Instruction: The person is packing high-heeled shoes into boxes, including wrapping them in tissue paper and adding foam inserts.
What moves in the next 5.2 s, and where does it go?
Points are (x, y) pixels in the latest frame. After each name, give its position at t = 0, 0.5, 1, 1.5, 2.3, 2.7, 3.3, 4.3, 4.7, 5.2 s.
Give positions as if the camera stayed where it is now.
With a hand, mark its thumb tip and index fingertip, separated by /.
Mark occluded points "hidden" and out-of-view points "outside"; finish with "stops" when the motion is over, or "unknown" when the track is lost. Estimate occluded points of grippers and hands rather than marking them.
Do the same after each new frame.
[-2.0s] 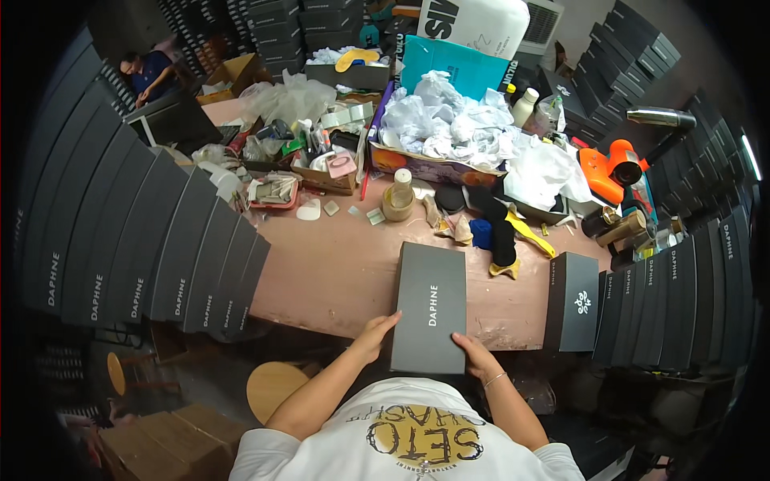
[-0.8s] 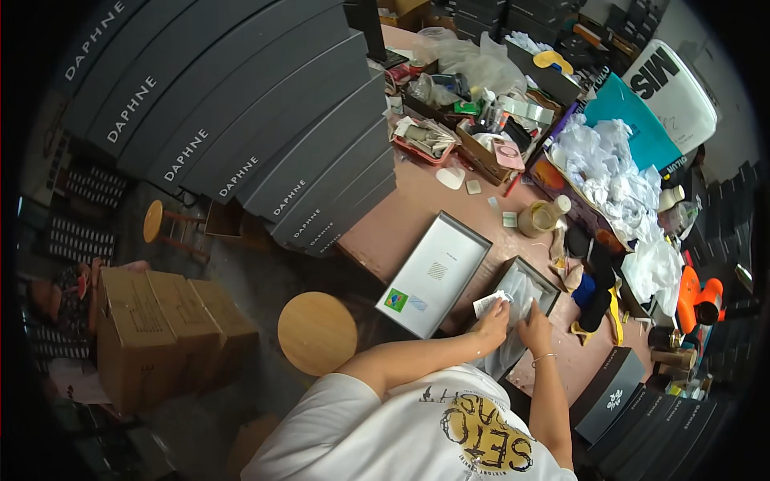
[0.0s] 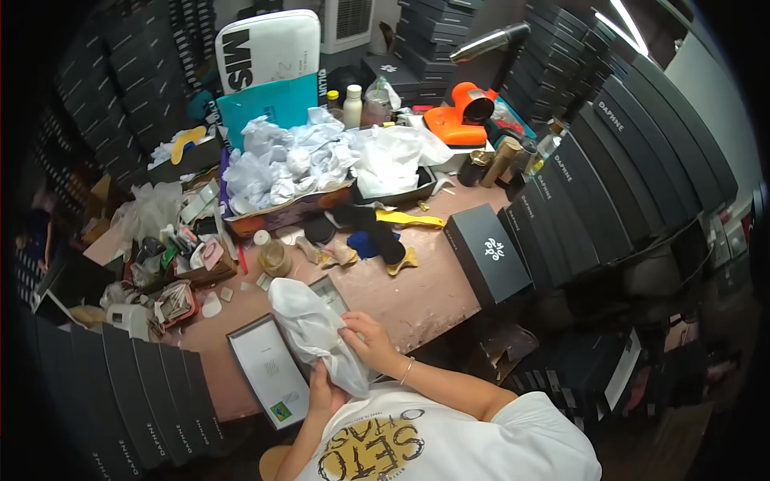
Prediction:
white fabric shoe bag: (315, 333) (339, 354) (325, 361) (331, 363) (300, 351) (239, 330) stops
black pointed shoe with gold heel: (319, 337) (343, 359) (326, 364) (343, 381) (341, 369) (337, 369) (308, 372) (321, 378) (313, 389) (326, 382)
crumpled white paper wad: hidden hidden hidden hidden hidden hidden (316, 373) (328, 298) stops
left hand: (318, 358)/(333, 345) (303, 360)/(333, 355) (295, 337)/(322, 333) (299, 344)/(322, 334) (207, 310)/(221, 304) (297, 334)/(300, 334) (327, 398)/(315, 374) (283, 339)/(293, 339) (283, 350)/(294, 346) (283, 350)/(306, 352)
right hand: (348, 334)/(345, 322) (362, 321)/(356, 332) (320, 348)/(317, 344) (314, 310)/(314, 307) (379, 381)/(352, 363) (390, 361)/(363, 366) (330, 380)/(318, 355) (291, 375)/(295, 370) (327, 394)/(323, 398) (287, 369)/(303, 368)

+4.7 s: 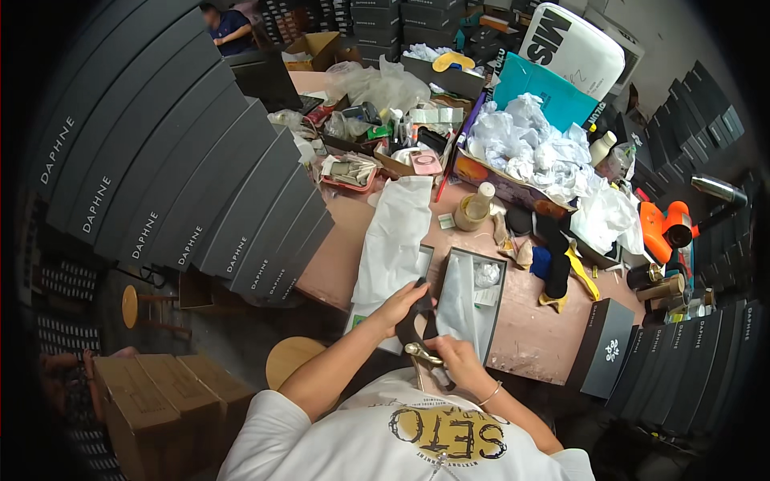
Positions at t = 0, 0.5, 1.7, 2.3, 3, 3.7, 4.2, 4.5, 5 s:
black pointed shoe with gold heel: (420, 333) (426, 335) (437, 336) (439, 330) (425, 319) (437, 312) (443, 308) (443, 307) (407, 294)
crumpled white paper wad: (487, 275) (487, 275) (487, 275) (487, 275) (488, 267) (442, 309) (445, 308) (448, 302) hidden
left hand: (423, 283)/(430, 288) (416, 283)/(431, 299) (439, 282)/(445, 292) (433, 279)/(447, 285) (425, 339)/(421, 323) (434, 335)/(430, 307) (440, 338)/(438, 315) (436, 338)/(436, 312) (407, 290)/(428, 289)
right hand: (434, 347)/(421, 346) (407, 300)/(412, 309) (433, 339)/(437, 322) (420, 344)/(430, 321) (486, 273)/(485, 267) (444, 325)/(449, 304) (441, 322)/(455, 303) (450, 303)/(475, 262) (446, 354)/(453, 313)

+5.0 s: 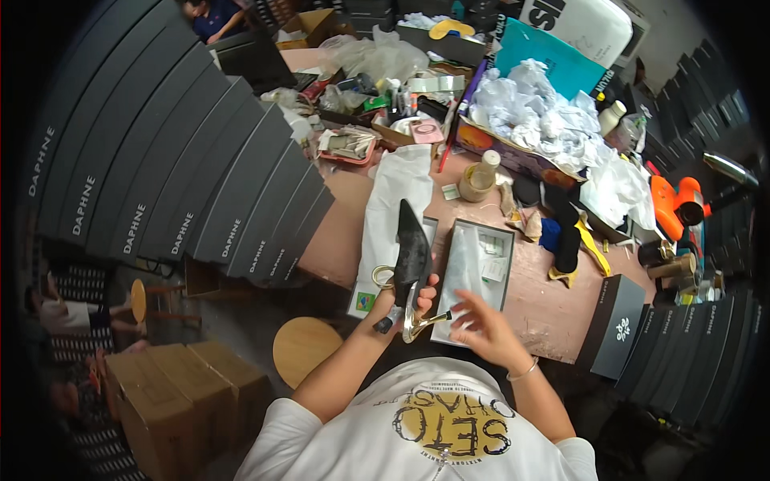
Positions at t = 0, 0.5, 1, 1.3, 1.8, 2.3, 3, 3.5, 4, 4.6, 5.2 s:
white fabric shoe bag: (462, 277) (462, 277) (462, 277) (462, 277) (462, 277) (465, 279) (455, 258) (454, 281) (434, 292) (470, 330) (490, 275)
black pointed shoe with gold heel: (409, 269) (427, 274) (403, 303) (395, 291) (402, 300) (411, 254) stops
black pointed shoe with gold heel: hidden hidden hidden hidden hidden (463, 285) (451, 262) (466, 265) (454, 282) (502, 328) (556, 297)
left hand: (409, 265)/(433, 263) (421, 279)/(459, 266) (399, 333)/(418, 276) (389, 284)/(429, 287) (408, 290)/(445, 298) (400, 256)/(389, 226) (414, 264)/(424, 261) (417, 266)/(443, 265) (403, 271)/(424, 276) (413, 297)/(427, 307) (499, 305)/(496, 276)
right hand: (451, 333)/(458, 289) (437, 348)/(434, 338) (452, 286)/(434, 297) (449, 289)/(427, 282) (445, 327)/(456, 306) (455, 305)/(473, 283) (436, 284)/(440, 276) (479, 297)/(481, 289) (473, 326)/(478, 308) (526, 327)/(520, 318) (579, 276)/(576, 273)

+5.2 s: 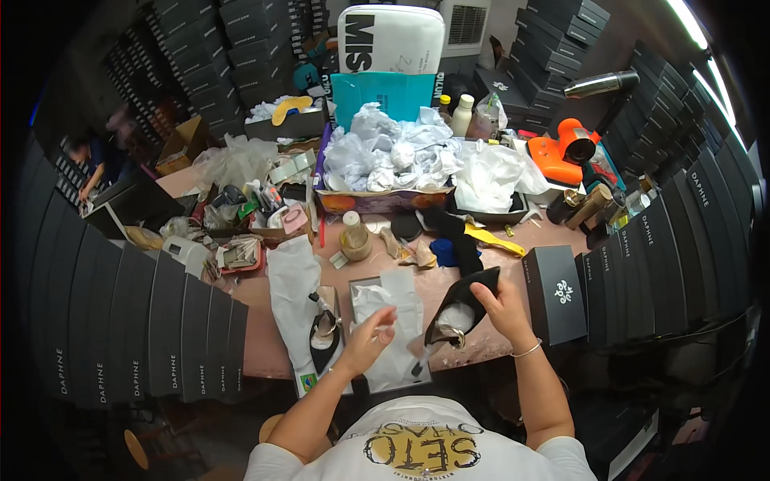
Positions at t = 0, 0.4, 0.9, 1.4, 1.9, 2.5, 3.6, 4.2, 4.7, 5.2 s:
black pointed shoe with gold heel: (458, 314) (367, 347) (359, 353) (368, 352) (360, 358) (380, 358) (362, 361) (348, 363) (376, 351) (398, 329)
crumpled white paper wad: (456, 316) (361, 351) (387, 311) (381, 311) (381, 311) (381, 311) (381, 311) (372, 305) (373, 346) (395, 316)
left hand: (409, 344)/(403, 319) (380, 384)/(384, 360) (372, 376)/(374, 358) (344, 342)/(381, 339) (339, 320)/(350, 318) (360, 316)/(371, 313) (360, 342)/(364, 332) (362, 377)/(366, 365) (388, 372)/(383, 350) (372, 344)/(362, 331)
right hand: (469, 286)/(470, 283) (374, 372)/(368, 343) (394, 320)/(387, 300) (351, 339)/(358, 342) (337, 358)/(350, 355) (365, 347)/(372, 347) (368, 400)/(363, 378) (379, 322)/(376, 306) (383, 359)/(378, 331) (393, 313)/(401, 277)

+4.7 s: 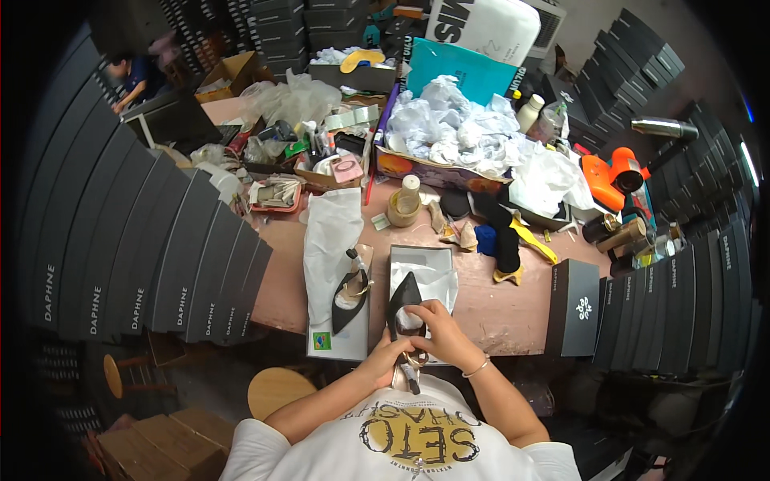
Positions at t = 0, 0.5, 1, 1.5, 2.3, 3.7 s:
black pointed shoe with gold heel: (350, 292) (350, 292) (356, 282) (358, 309) (391, 322) (375, 319)
black pointed shoe with gold heel: (407, 323) (429, 305) (412, 299) (429, 291) (430, 327) (411, 290)
crumpled white paper wad: (409, 317) (430, 291) (410, 289) hidden hidden hidden
left hand: (413, 347)/(410, 323) (402, 315)/(390, 300) (371, 291)/(345, 270) (353, 319)/(370, 299) (377, 332)/(404, 318) (367, 329)/(390, 313)
right hand: (412, 332)/(414, 302) (426, 288)/(442, 253) (419, 328)/(402, 316) (435, 293)/(430, 281) (438, 320)/(427, 310) (394, 343)/(406, 282)

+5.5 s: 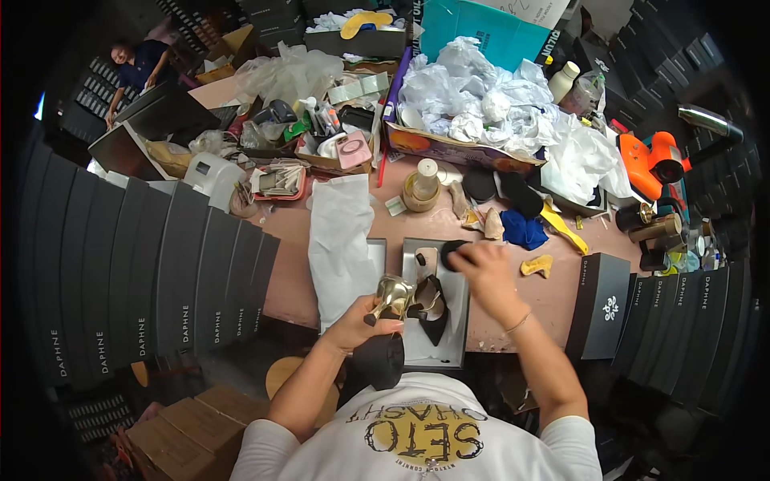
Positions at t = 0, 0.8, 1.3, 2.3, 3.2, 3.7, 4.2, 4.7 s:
black pointed shoe with gold heel: (385, 331) (371, 284) (371, 284) (371, 284) (371, 284) (365, 286) (393, 306) (457, 380)
black pointed shoe with gold heel: (428, 298) (430, 296) (407, 319) (394, 336) (368, 300) (322, 358) (330, 312) (402, 352)
black wiping cloth: (454, 255) (465, 331) (511, 279) (509, 256) (518, 247) stops
left hand: (406, 326)/(407, 313) (444, 280)/(407, 261) (412, 309)/(424, 286) (392, 298)/(422, 310) (354, 292)/(389, 303) (314, 378)/(333, 366) (325, 334)/(353, 323) (411, 370)/(417, 382)
right hand: (427, 328)/(406, 312) (471, 340)/(468, 322) (518, 292)/(516, 268) (511, 280)/(515, 258) (430, 366)/(437, 341) (384, 273)/(371, 262) (437, 336)/(413, 320) (473, 404)/(439, 398)

